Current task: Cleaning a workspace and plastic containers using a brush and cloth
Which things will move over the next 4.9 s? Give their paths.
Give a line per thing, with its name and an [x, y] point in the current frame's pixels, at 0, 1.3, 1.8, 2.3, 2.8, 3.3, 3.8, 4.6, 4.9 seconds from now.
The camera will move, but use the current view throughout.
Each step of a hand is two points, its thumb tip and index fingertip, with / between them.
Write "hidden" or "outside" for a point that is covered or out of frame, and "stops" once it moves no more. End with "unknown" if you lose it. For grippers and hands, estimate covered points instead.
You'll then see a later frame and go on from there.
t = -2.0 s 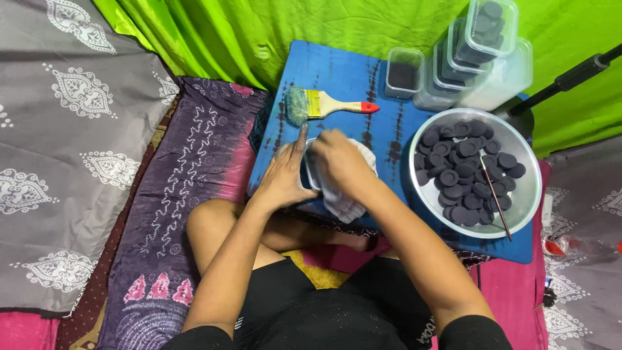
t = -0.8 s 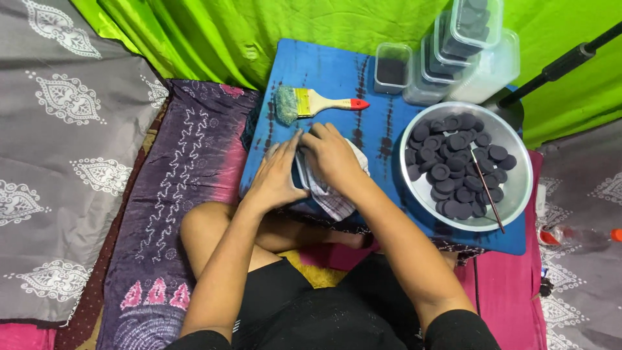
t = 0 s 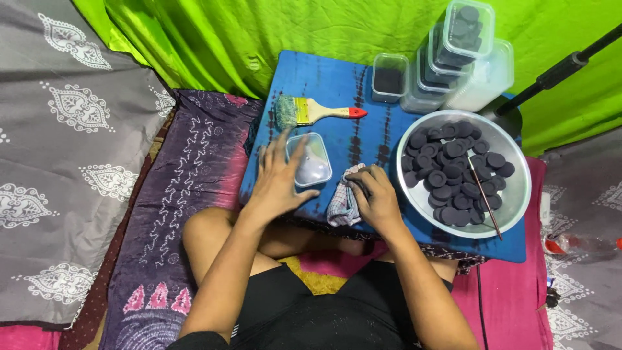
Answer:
small clear plastic container: [309, 159] [323, 145] [323, 147] [323, 155] [322, 151] [322, 153] stops
white checked cloth: [346, 198] [315, 203] [265, 181] [264, 175] [268, 178] [270, 177] [269, 180] [268, 171] [268, 170]
left hand: [314, 194]/[305, 134] [309, 191]/[307, 166] [306, 145]/[310, 126] [322, 154]/[319, 147] [324, 162]/[324, 156] [326, 165]/[326, 158] [329, 164]/[326, 156] [327, 153]/[327, 147] [322, 149]/[321, 143]
right hand: [349, 181]/[346, 178] [316, 182]/[311, 173] [322, 165]/[323, 117] [333, 154]/[321, 123] [334, 152]/[323, 123] [333, 149]/[324, 123] [341, 145]/[326, 123] stops

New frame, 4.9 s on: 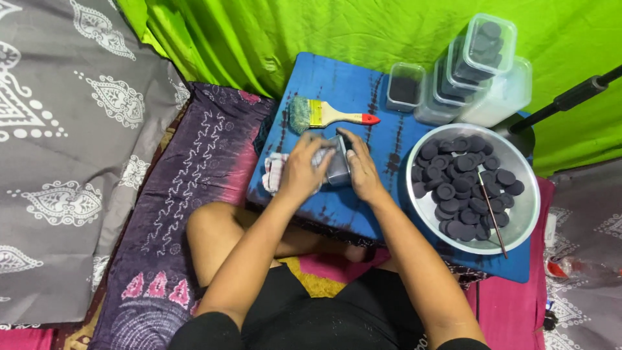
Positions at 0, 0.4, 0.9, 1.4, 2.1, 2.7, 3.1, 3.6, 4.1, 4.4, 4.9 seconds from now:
white checked cloth: [278, 171] [277, 166] [281, 183] [283, 183] [281, 166] [293, 155] stops
left hand: [333, 154]/[333, 148] [333, 142]/[334, 135] [340, 183]/[344, 174] [344, 180]/[341, 177] [338, 184]/[341, 183] [344, 183]/[350, 182] [337, 188]/[333, 185] [335, 191]/[330, 189] [336, 191]/[332, 188] [352, 183]/[348, 179] [348, 184]/[344, 182]

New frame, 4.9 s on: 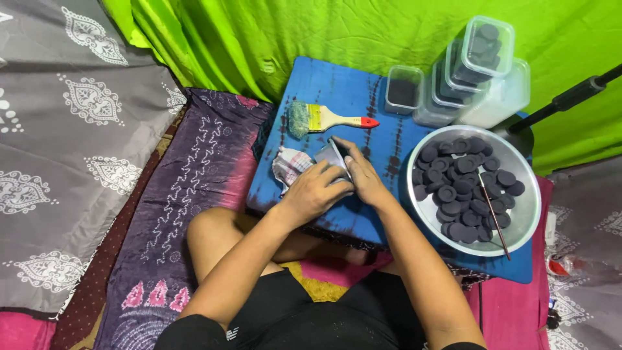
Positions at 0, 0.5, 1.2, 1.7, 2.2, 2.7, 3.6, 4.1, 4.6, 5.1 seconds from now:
left hand: [351, 189]/[346, 187] [352, 189]/[348, 185] [341, 196]/[338, 192] [338, 173]/[333, 166] [325, 166]/[323, 159] [328, 167]/[326, 161] [331, 165]/[329, 161] [330, 160]/[327, 155] [330, 155]/[327, 151] [338, 156]/[335, 152]
right hand: [348, 156]/[333, 136] [349, 158]/[334, 137] [349, 157]/[335, 136] [348, 161]/[335, 138] [345, 165]/[336, 137] [343, 169]/[336, 138] [345, 167]/[340, 135] [346, 165]/[341, 134] [347, 164]/[342, 134] [355, 159]/[343, 133]

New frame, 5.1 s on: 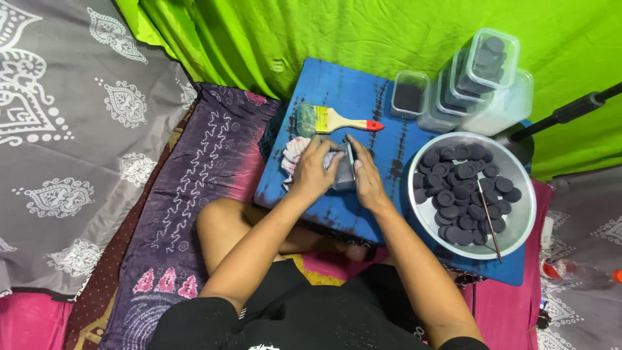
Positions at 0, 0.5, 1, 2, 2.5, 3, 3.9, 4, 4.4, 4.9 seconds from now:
white checked cloth: [294, 156] [293, 154] [297, 165] [301, 165] [303, 164] [303, 161] [298, 160] [305, 165] [294, 155] [293, 155]
left hand: [343, 158]/[340, 154] [343, 153]/[339, 149] [348, 177]/[343, 173] [344, 178]/[340, 174] [343, 179]/[340, 175] [343, 171]/[340, 167] [338, 160]/[336, 158] [345, 179]/[342, 175] [336, 151]/[333, 147] [337, 150]/[334, 148]

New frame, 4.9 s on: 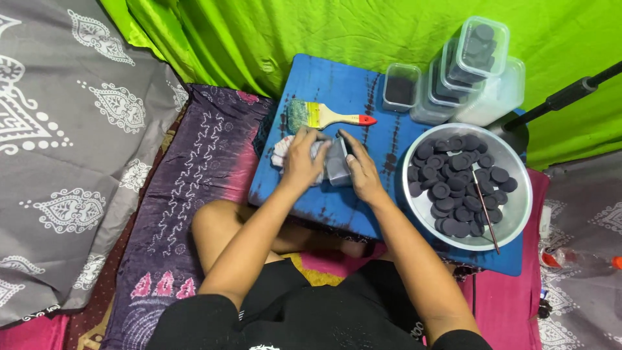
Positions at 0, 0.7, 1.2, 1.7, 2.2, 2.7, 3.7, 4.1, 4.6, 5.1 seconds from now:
white checked cloth: [285, 153] [286, 158] [291, 163] [293, 168] [290, 165] [289, 163] [288, 165] [284, 166] stops
left hand: [329, 146]/[326, 144] [334, 151]/[332, 146] [338, 166]/[332, 161] [340, 178]/[335, 174] [337, 172]/[331, 167] [339, 172]/[336, 166] [338, 173]/[334, 166] [329, 153]/[324, 149] stops

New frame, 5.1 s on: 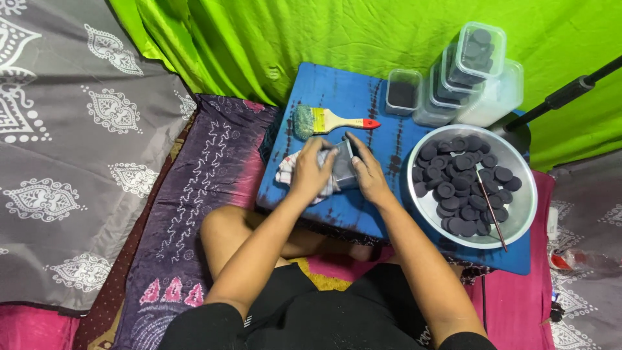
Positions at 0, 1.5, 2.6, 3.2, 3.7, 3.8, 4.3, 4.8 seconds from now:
small clear plastic container: [343, 163] [340, 179] [355, 161] stops
white checked cloth: [289, 170] [291, 159] [302, 161] [306, 160] [306, 161] [305, 162] [306, 163] [312, 154]
left hand: [336, 154]/[332, 151] [321, 172]/[324, 166] [362, 172]/[360, 165] [364, 178]/[366, 175] [362, 167]/[360, 161] [361, 165]/[358, 159] [362, 176]/[362, 170] [360, 183]/[363, 183]
right hand: [355, 158]/[347, 133] [338, 180]/[344, 147] [361, 177]/[364, 141] [375, 153]/[359, 135] [375, 157]/[362, 135] stops

